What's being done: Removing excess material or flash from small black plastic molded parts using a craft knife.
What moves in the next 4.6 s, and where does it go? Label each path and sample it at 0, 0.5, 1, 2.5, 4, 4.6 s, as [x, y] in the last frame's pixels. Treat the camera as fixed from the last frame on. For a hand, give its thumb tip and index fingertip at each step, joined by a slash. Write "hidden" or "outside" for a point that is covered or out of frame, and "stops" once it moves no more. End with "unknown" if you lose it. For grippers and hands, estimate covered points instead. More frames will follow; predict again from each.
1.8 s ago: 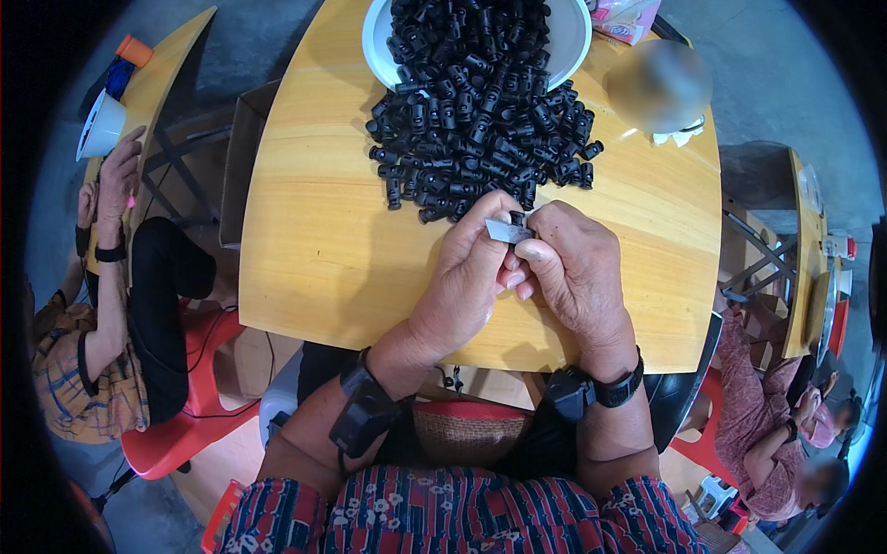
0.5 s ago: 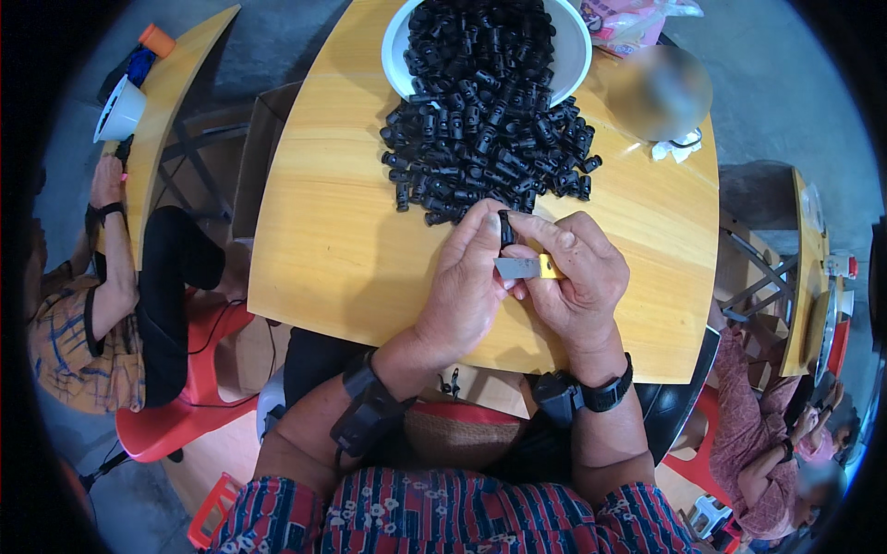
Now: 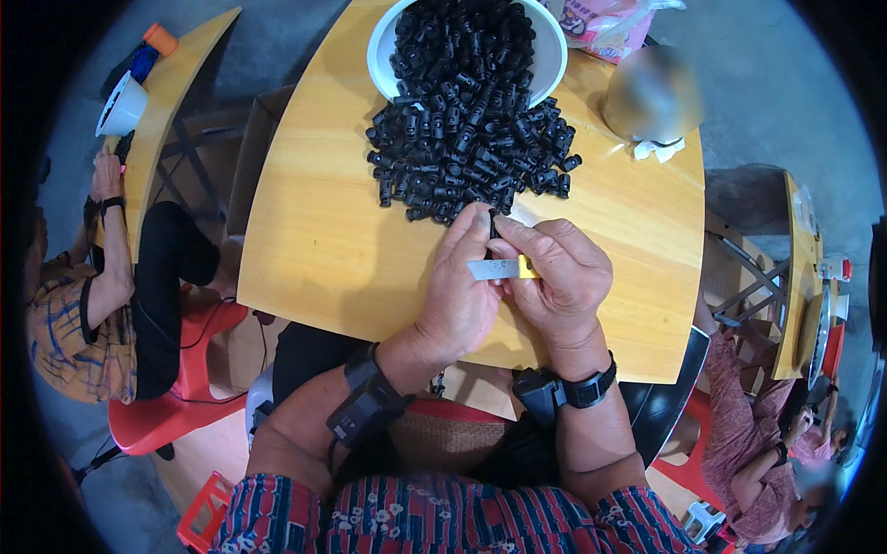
yellow craft knife: [510, 269] [518, 266] [515, 279] [581, 226] [547, 214] [577, 218]
small black plastic cord lock: [495, 223] [492, 225] [494, 228] [492, 265] [480, 243] [481, 239]
small black plastic cord lock: hidden hidden hidden [502, 200] [523, 206] [507, 221]
left hand: [475, 209]/[499, 216] [474, 210]/[499, 223] [477, 214]/[499, 228] [486, 236]/[497, 252] [502, 235]/[513, 221] [501, 225]/[509, 224]
right hand: [506, 252]/[506, 221] [509, 257]/[507, 224] [495, 255]/[509, 230] [546, 221]/[547, 218] [533, 222]/[545, 210] [517, 236]/[534, 220]

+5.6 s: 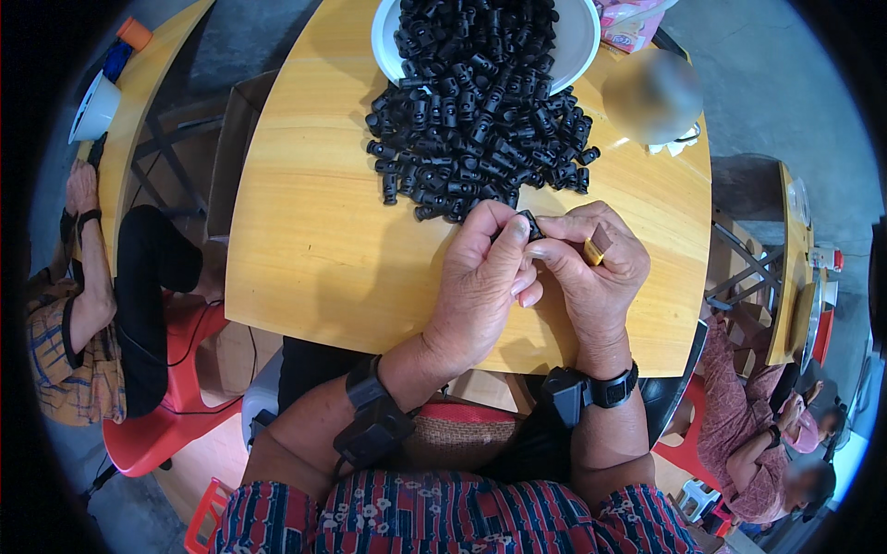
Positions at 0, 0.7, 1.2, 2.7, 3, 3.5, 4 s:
yellow craft knife: [596, 245] [578, 227] [577, 224] [525, 249] [527, 244] stops
left hand: [516, 216]/[521, 233] [514, 222]/[533, 231] [523, 225]/[552, 228] [502, 232]/[521, 228] [505, 227]/[525, 221] stops
right hand: [530, 248]/[544, 224] [529, 255]/[537, 211] [529, 252]/[542, 202] [519, 259]/[544, 251] stops

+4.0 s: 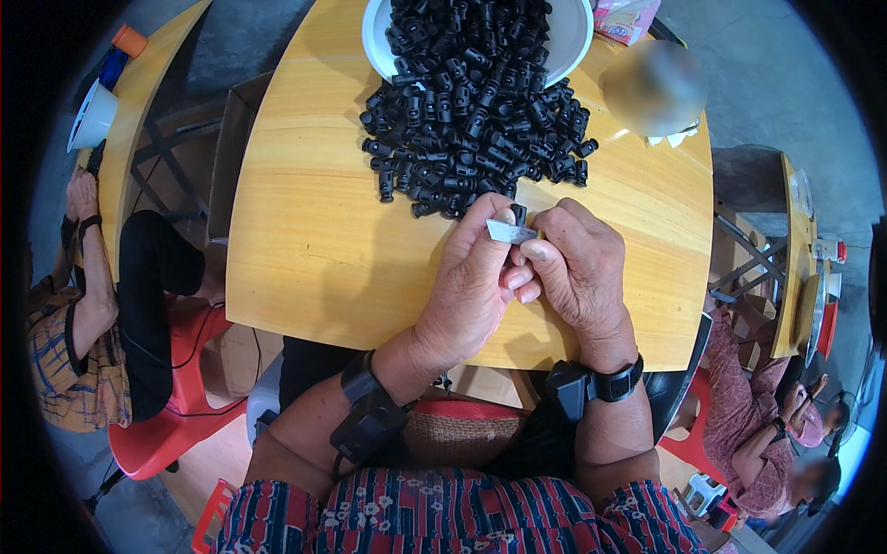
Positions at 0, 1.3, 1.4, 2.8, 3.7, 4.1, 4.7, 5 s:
yellow craft knife: [523, 234] [518, 243] [518, 244] [521, 230] [519, 235] [521, 223] [542, 255] [541, 263]
left hand: [501, 215]/[519, 215] [500, 223]/[519, 228] [500, 223]/[519, 227] [506, 207]/[517, 229] [503, 212]/[526, 220] [505, 208]/[515, 231] [494, 206]/[523, 212] [488, 201]/[516, 220]
right hand: [517, 241]/[540, 239] [512, 251]/[532, 249] [512, 252]/[533, 249] [517, 234]/[535, 239] [515, 238]/[538, 242] [524, 226]/[536, 231] [524, 250]/[525, 204] [516, 248]/[523, 210]

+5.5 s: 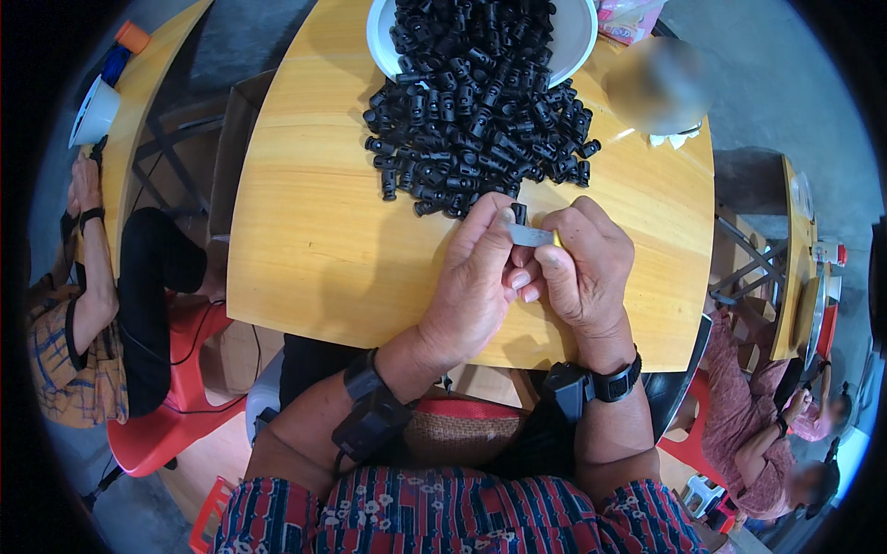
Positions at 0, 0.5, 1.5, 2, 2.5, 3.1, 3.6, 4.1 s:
yellow craft knife: [542, 238] [524, 237] [521, 224] [521, 238] [524, 232] [524, 225] [563, 204] [548, 217]
small black plastic cord lock: [518, 216] [522, 219] [518, 212] [520, 218] [522, 217] [521, 214] [527, 238] [578, 314]
left hand: [506, 215]/[525, 223] [507, 214]/[528, 218] [507, 213]/[522, 214] [504, 209]/[529, 223] [506, 209]/[531, 223] [507, 213]/[527, 221] [513, 222]/[535, 237] [569, 293]/[588, 307]
right hand: [531, 247]/[550, 233] [517, 243]/[543, 242] [516, 229]/[537, 240] [516, 244]/[538, 241] [520, 237]/[541, 240] [522, 231]/[542, 238] [549, 221]/[553, 230] [525, 229]/[511, 181]

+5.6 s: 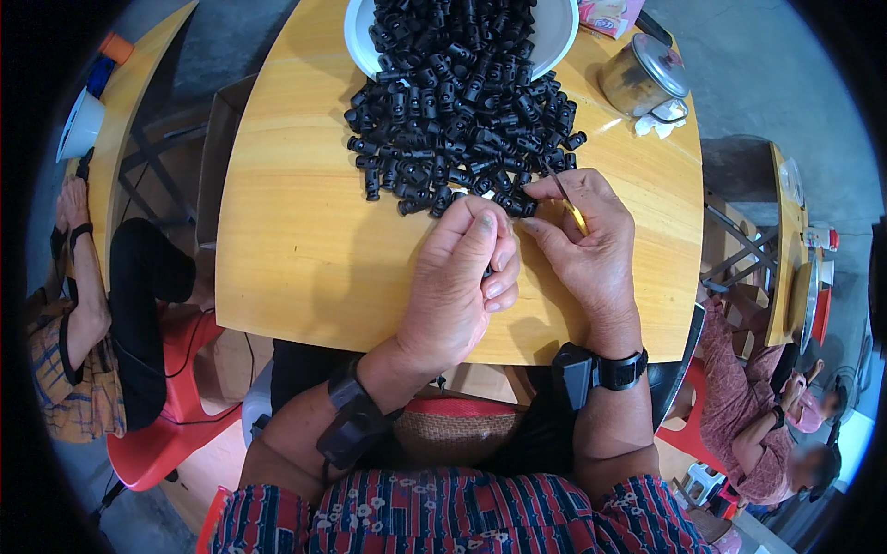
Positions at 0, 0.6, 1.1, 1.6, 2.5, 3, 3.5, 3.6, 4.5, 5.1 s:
yellow craft knife: [571, 208] [558, 213] [600, 194] [599, 207] [593, 249] [582, 243] [600, 233] [605, 229] [577, 240] [574, 236]
small black plastic cord lock: [524, 208] [542, 212] [552, 200] [526, 214] [522, 215] [522, 213] stops
left hand: [481, 209]/[500, 234] [502, 215]/[513, 227] [515, 220]/[525, 214] [514, 221]/[516, 217] [512, 213]/[514, 220] [510, 210]/[512, 218] [507, 213]/[519, 212] stops
right hand: [535, 222]/[539, 189] [541, 226]/[543, 201] [557, 209]/[568, 188] [531, 227]/[548, 201] [524, 232]/[541, 206] [521, 229]/[532, 197] [519, 230]/[542, 196] [518, 233]/[544, 199] [522, 232]/[535, 205] [526, 226]/[534, 197]

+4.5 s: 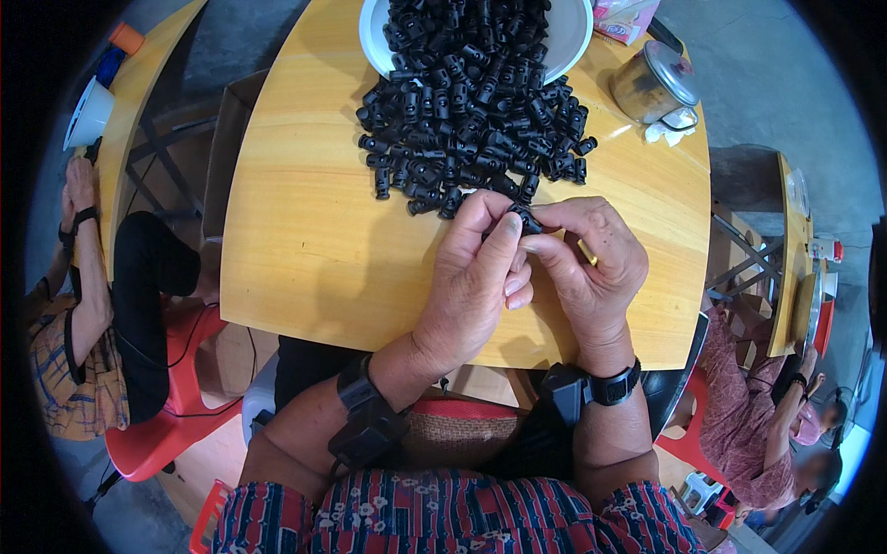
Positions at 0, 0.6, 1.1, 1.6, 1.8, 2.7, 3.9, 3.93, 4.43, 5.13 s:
yellow craft knife: [585, 249] [582, 245] [581, 239] [588, 243] [583, 243] [574, 254] [586, 230] [586, 227] [596, 212] [579, 212]
left hand: [510, 217]/[524, 216] [511, 215]/[529, 219] [507, 213]/[527, 219] [505, 213]/[521, 214] [503, 213]/[520, 212] [508, 213]/[510, 232] [521, 223]/[528, 241] [522, 222]/[528, 241] [518, 220]/[542, 231] [517, 220]/[546, 219]
right hand: [530, 239]/[544, 213] [534, 233]/[543, 205] [525, 236]/[536, 212] [522, 245]/[535, 211] [521, 245]/[533, 206] [534, 236]/[536, 208] [530, 252]/[544, 199] [530, 250]/[543, 198] [535, 246]/[545, 196] [526, 251]/[532, 199]

